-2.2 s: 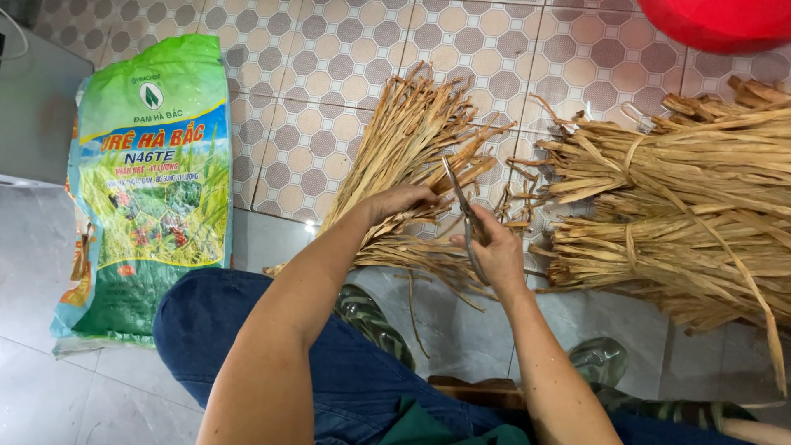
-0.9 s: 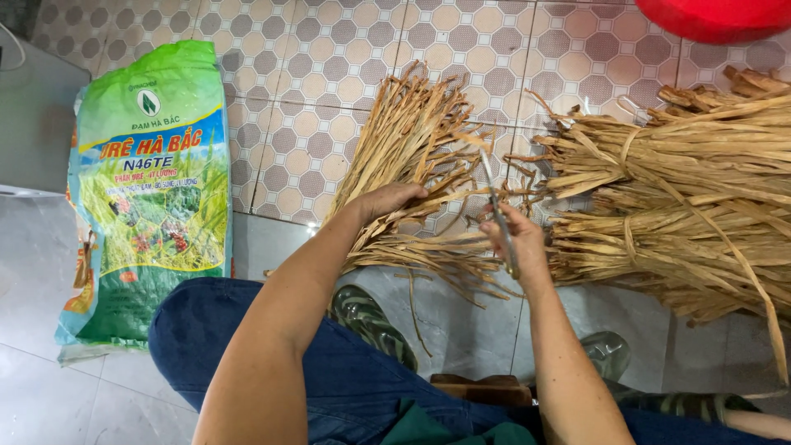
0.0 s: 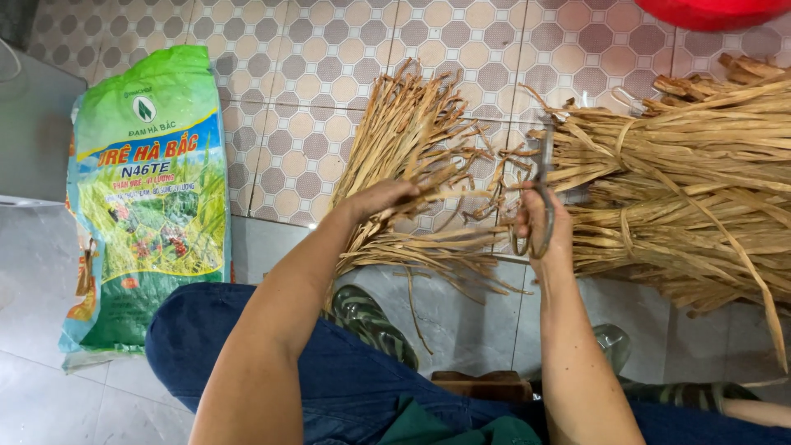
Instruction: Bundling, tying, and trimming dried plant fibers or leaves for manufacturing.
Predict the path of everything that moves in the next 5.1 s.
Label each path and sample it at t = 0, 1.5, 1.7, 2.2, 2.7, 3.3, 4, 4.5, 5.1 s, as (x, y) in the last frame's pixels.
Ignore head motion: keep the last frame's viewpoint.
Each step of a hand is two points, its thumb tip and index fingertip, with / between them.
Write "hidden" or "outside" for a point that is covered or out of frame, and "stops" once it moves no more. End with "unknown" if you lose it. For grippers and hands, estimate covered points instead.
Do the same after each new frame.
metal scissors: (541, 192) (526, 206) (467, 216) (409, 290) (414, 280) (421, 275) (456, 227) stops
small tied bundle of dried plant fibers: (381, 177) (367, 201) (370, 202) (354, 202) stops
left hand: (418, 192)/(419, 210) (447, 223)/(446, 216) (440, 241)/(444, 236) (392, 208)/(370, 175) (378, 202)/(378, 184) (428, 236)/(429, 221) (401, 167)/(402, 170) (412, 174)/(409, 172) (403, 165)/(399, 167)
right hand: (518, 197)/(516, 192) (508, 198)/(519, 188) (463, 231)/(475, 207) (416, 300)/(415, 294) (417, 298)/(413, 284) (428, 292)/(421, 273) (447, 239)/(453, 222) (433, 239)/(440, 220) (447, 228)/(441, 229)

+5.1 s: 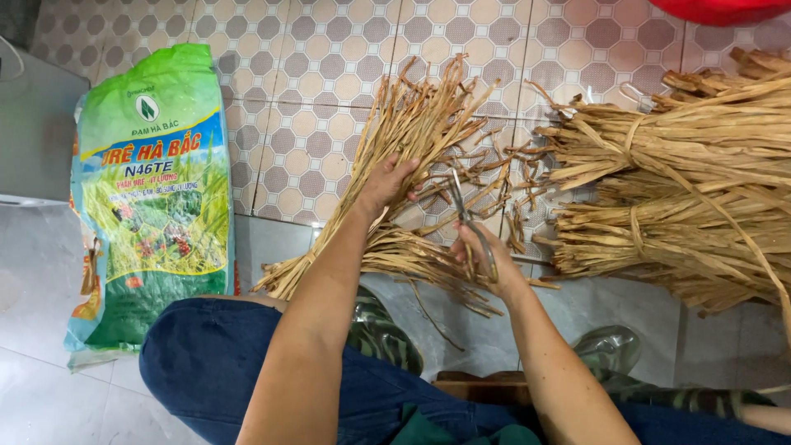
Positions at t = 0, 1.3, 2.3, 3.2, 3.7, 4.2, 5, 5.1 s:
metal scissors: (466, 222) (500, 211) (501, 214) (512, 211) (506, 219) (489, 222) (468, 212) (451, 220)
left hand: (417, 161)/(413, 162) (433, 184)/(431, 181) (439, 181)/(441, 191) (438, 189)/(441, 187) (441, 194)/(443, 180) (451, 206)/(457, 189) (459, 239)/(450, 228) (444, 231)/(442, 216)
right hand: (463, 226)/(455, 226) (481, 221)/(494, 205) (483, 222)/(491, 208) (496, 215)/(504, 203) (490, 217)/(495, 206) (472, 232)/(480, 224) (463, 232)/(476, 200) (453, 248)/(462, 213)

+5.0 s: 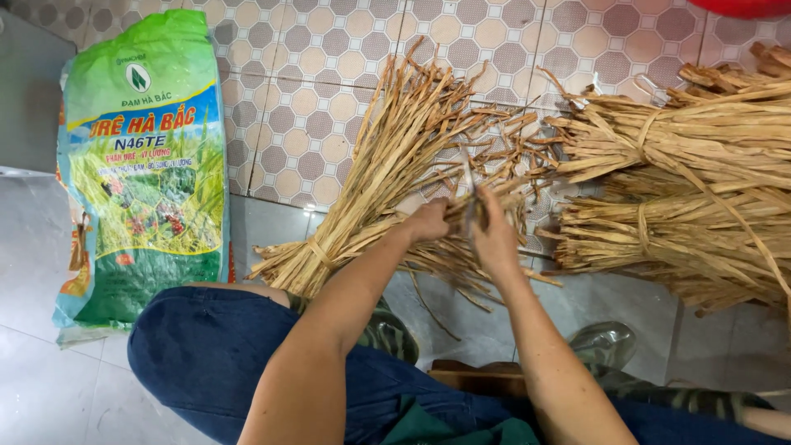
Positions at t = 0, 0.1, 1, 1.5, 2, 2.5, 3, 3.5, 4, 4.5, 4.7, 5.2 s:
metal scissors: (471, 198) (453, 206) (427, 265) (460, 236) (458, 234) (458, 220) (450, 221) (461, 226) (464, 220) (465, 227) (466, 224) (476, 215)
small tied bundle of dried plant fibers: (371, 195) (365, 196) (352, 197) (347, 199) stops
left hand: (460, 225)/(451, 214) (445, 216)/(443, 201) (407, 199)/(403, 196) (408, 184)/(410, 182) (403, 173)/(405, 174) (411, 183)/(411, 170) (420, 188)/(424, 184) (418, 180)/(421, 181) (421, 188)/(425, 186) (414, 178)/(425, 189) (417, 183)/(428, 197) (422, 187)/(430, 197)
right hand: (465, 218)/(480, 186) (455, 235)/(465, 199) (429, 283)/(430, 270) (447, 252)/(454, 236) (445, 248)/(457, 225) (443, 233)/(451, 213) (433, 234)/(448, 218) (440, 237)/(451, 220) (448, 230)/(461, 210) (451, 227)/(453, 221) (448, 227)/(452, 217) (458, 222)/(465, 211)

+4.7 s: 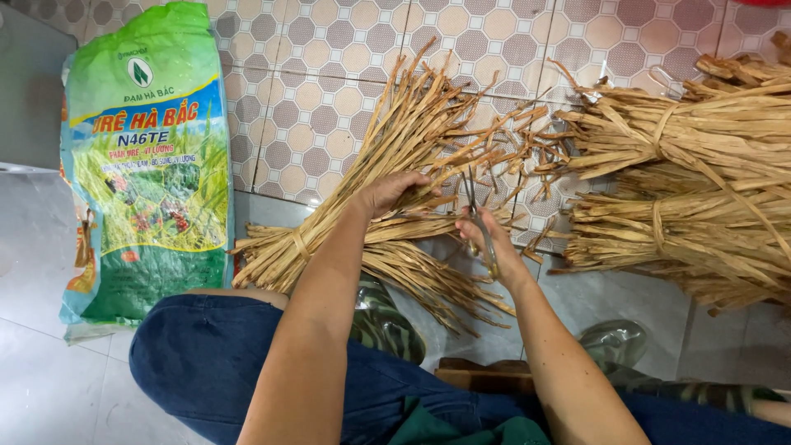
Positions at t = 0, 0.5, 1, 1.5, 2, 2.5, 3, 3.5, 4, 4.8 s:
metal scissors: (477, 220) (488, 211) (484, 212) (498, 207) (502, 212) (436, 234) (428, 258) (432, 260) (474, 232) (471, 220)
left hand: (428, 177)/(438, 192) (433, 181)/(440, 192) (443, 174)/(453, 189) (443, 180)/(446, 186) (454, 202)/(456, 208) (402, 178)/(406, 172) (389, 192)/(380, 173) (414, 224)/(413, 223) (407, 176)/(411, 181) (423, 205)/(420, 215)
right hand: (460, 223)/(462, 213) (469, 218)/(476, 207) (467, 221)/(473, 208) (487, 213)/(487, 211) (485, 218)/(485, 217) (448, 252)/(449, 236) (432, 271)/(428, 258) (436, 270)/(429, 258) (458, 235)/(470, 211) (455, 235)/(463, 214)

